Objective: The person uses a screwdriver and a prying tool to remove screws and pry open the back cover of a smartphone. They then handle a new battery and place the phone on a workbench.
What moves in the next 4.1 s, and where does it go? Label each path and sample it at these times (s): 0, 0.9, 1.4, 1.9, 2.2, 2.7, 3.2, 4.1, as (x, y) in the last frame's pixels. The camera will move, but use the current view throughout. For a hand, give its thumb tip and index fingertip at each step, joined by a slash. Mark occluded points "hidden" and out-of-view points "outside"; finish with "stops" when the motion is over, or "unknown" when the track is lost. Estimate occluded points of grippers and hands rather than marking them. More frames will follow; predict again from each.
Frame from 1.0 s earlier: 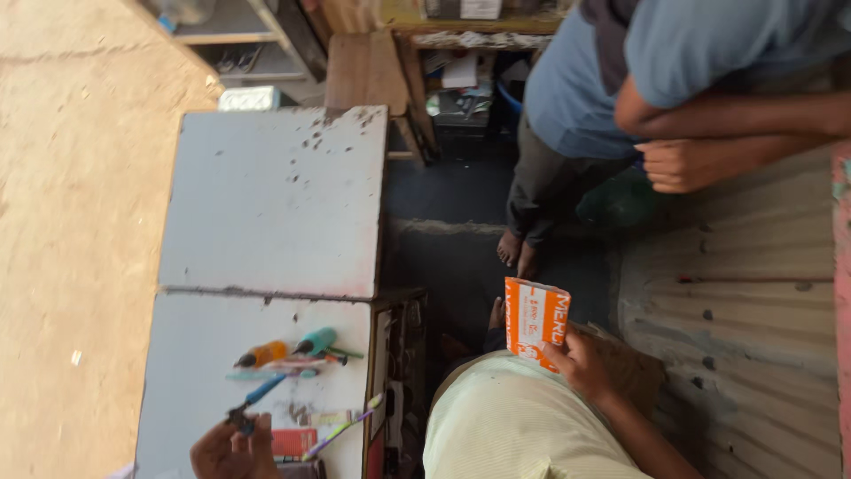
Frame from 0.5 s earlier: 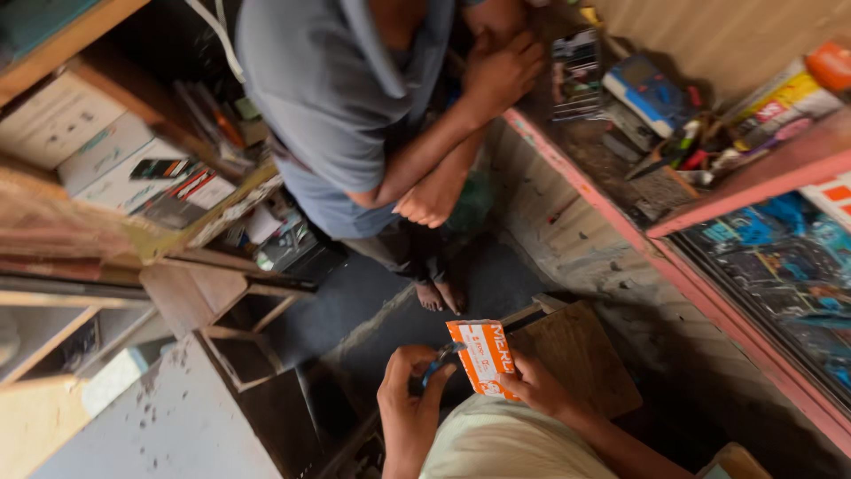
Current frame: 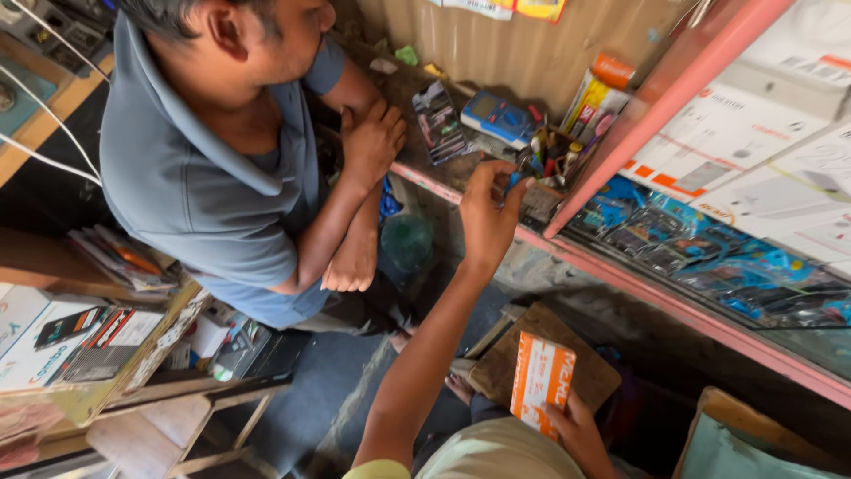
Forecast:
orange and white Mercury packet: (543, 382) (528, 367) (436, 353) (425, 367) (429, 367) (437, 365) (433, 389) hidden
blue-handled cutting pliers: (512, 184) (540, 202) stops
left hand: (526, 184)/(509, 171) (519, 256)/(496, 242) outside outside outside outside outside outside
right hand: (541, 399)/(540, 379) (526, 378)/(520, 360) (457, 367)/(445, 359) (447, 376)/(437, 370) (453, 377)/(441, 369) (455, 379)/(446, 371) (446, 395)/(436, 388) (358, 122)/(400, 101)

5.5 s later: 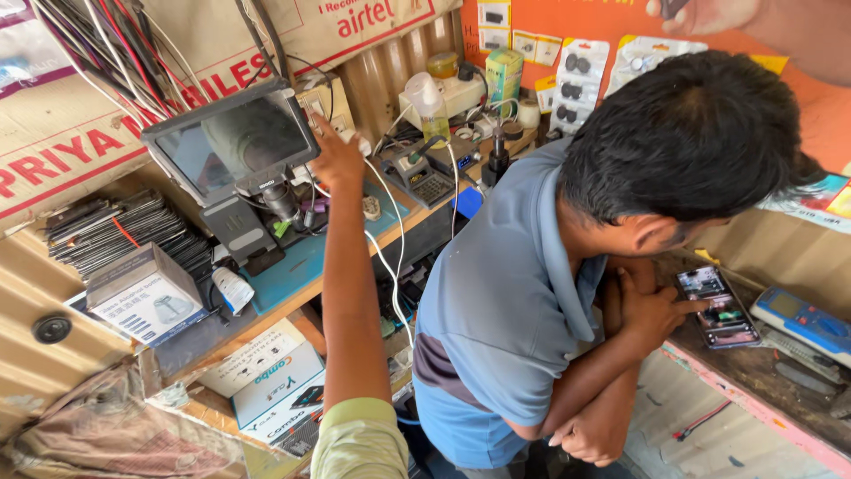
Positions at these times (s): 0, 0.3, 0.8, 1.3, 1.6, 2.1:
left hand: (364, 111)/(295, 77) (355, 111)/(288, 72) (374, 247)/(375, 248) outside outside outside
right hand: (629, 300)/(675, 300) (635, 354)/(675, 350) (628, 478)/(646, 457) outside outside outside

